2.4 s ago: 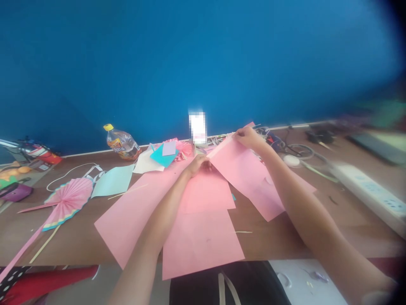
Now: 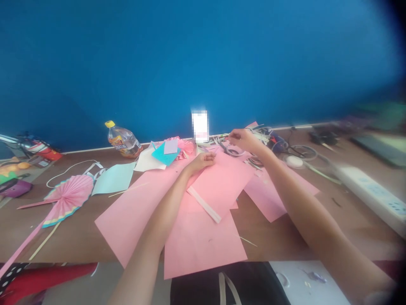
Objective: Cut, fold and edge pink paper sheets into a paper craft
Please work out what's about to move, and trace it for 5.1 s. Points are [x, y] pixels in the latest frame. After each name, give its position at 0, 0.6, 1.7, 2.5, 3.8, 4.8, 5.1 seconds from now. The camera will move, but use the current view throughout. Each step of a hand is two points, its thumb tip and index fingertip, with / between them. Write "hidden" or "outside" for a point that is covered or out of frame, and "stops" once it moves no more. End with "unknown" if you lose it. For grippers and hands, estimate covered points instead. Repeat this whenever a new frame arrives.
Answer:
left hand: [216, 163]/[218, 157] [212, 162]/[219, 157] [214, 148]/[216, 143] [212, 145]/[211, 140] [212, 144]/[211, 143] [212, 144]/[211, 144] [215, 145]/[213, 145]
right hand: [228, 141]/[228, 142] [237, 146]/[236, 146] [218, 146]/[217, 146] [216, 147]/[213, 148] [216, 146]/[214, 149] [215, 146]/[215, 149] [217, 144]/[218, 145]

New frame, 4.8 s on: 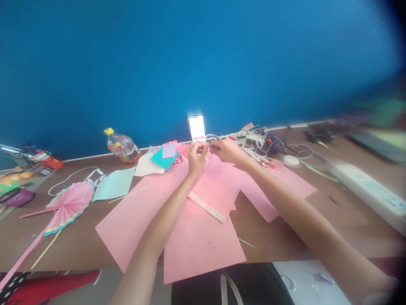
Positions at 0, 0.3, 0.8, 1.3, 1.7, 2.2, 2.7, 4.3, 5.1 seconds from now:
pink paper sheet with pale edge strip: [216, 188] [216, 188] [215, 188] [216, 187] [217, 186] [216, 185] [216, 185] [216, 184] [216, 174]
thin white tape strip: [208, 147] [211, 145] [215, 150] hidden hidden hidden hidden hidden [222, 148]
left hand: [208, 147]/[208, 147] [211, 148]/[210, 148] [205, 143]/[203, 144] [215, 153]/[209, 148] [208, 157]/[210, 157] [205, 158]/[209, 157] [217, 167]/[206, 165] [208, 152]/[209, 154] [205, 151]/[206, 153]
right hand: [211, 148]/[212, 152] [214, 147]/[215, 148] [215, 147]/[216, 152] [225, 143]/[226, 147] [228, 139]/[229, 142] [228, 140]/[228, 143] [227, 141]/[227, 144] [224, 142]/[225, 146] [219, 139]/[220, 144]

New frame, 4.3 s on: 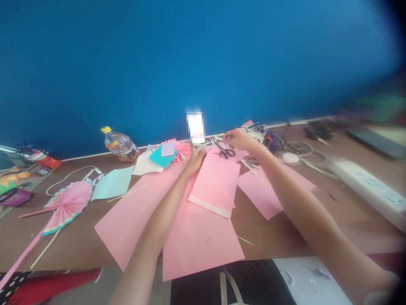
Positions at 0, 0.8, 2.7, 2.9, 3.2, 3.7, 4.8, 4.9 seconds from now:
pink paper sheet with pale edge strip: [215, 183] [215, 173] [217, 174] [217, 174] [217, 174] [216, 176] [215, 171] [216, 171]
thin white tape strip: hidden [220, 147] [215, 157] [215, 158] [215, 157] [214, 150] [214, 146] [214, 146]
right hand: [223, 141]/[224, 145] [218, 137]/[218, 142] [212, 149]/[212, 154] [211, 149]/[212, 154] [212, 149]/[212, 154] [217, 152]/[221, 157] [228, 147]/[231, 149] [229, 147]/[231, 149]

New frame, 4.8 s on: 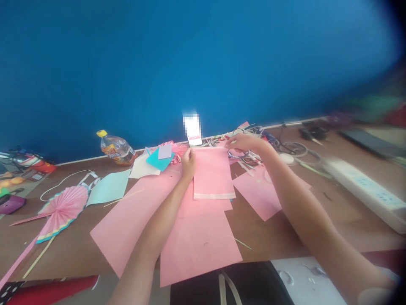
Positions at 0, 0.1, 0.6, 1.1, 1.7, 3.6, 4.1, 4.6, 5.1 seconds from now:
pink paper sheet with pale edge strip: [213, 173] [213, 172] [213, 172] [213, 171] [213, 171] [215, 170] [217, 171] [219, 180] [222, 180]
left hand: [194, 150]/[195, 157] [194, 149]/[196, 156] [193, 147]/[195, 155] [193, 146]/[192, 155] [193, 146]/[195, 155] [195, 146]/[198, 148] [198, 150]/[200, 149] [211, 156]/[208, 160] [206, 158]/[200, 164]
right hand: [225, 149]/[228, 150] [225, 148]/[228, 150] [226, 147]/[226, 147] [228, 146]/[227, 145] [229, 146]/[231, 149] [228, 144]/[228, 146] [229, 142]/[229, 143] [219, 151]/[218, 154] [228, 147]/[226, 149]

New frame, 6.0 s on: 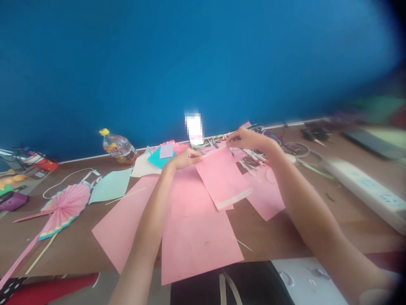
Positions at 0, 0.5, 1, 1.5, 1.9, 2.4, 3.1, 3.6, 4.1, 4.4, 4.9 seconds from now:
pink paper sheet with pale edge strip: [223, 177] [215, 185] [214, 188] [211, 191] [216, 189] [213, 186] [220, 192] [219, 193] [214, 173] [212, 173] [214, 175]
small white glue tube: hidden hidden hidden hidden hidden [221, 134] [215, 146] [213, 148] [227, 134] stops
left hand: [203, 159]/[201, 165] [212, 156]/[210, 159] [214, 155]/[210, 162] [212, 157]/[212, 159] [208, 152]/[211, 153] [206, 154]/[207, 156] [213, 165]/[215, 156] [214, 166]/[215, 156] unknown
right hand: [229, 145]/[228, 147] [216, 151]/[215, 154] [216, 154]/[213, 156] [216, 155]/[214, 156] [214, 152]/[209, 154] [223, 133]/[221, 133] [216, 155]/[212, 144] [216, 156]/[209, 147] [224, 144]/[223, 134] stops

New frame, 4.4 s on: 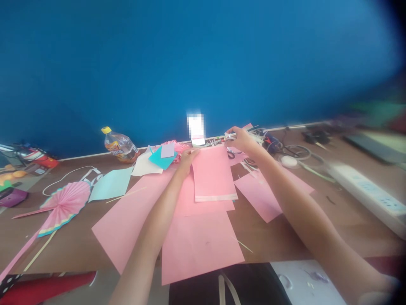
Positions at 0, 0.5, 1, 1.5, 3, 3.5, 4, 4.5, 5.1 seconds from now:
pink paper sheet with pale edge strip: [213, 174] [216, 176] [220, 173] [224, 169] [225, 177] [226, 178] [226, 175] [227, 178] [224, 177]
small white glue tube: [230, 136] [230, 137] [232, 136] [229, 132] [213, 144] [213, 146] [211, 147] [213, 147] [214, 144]
left hand: [199, 150]/[200, 152] [201, 153]/[201, 155] [202, 154]/[198, 153] [207, 154]/[203, 151] [211, 154]/[203, 154] [213, 154]/[209, 151] [213, 154]/[211, 155] [214, 157]/[210, 153] [211, 156]/[207, 150]
right hand: [226, 146]/[226, 135] [227, 146]/[225, 137] [231, 145]/[228, 136] [226, 143]/[226, 127] [218, 151]/[213, 142] [219, 153]/[213, 142] [220, 153]/[212, 145] [219, 153]/[213, 144] [219, 149]/[214, 140]

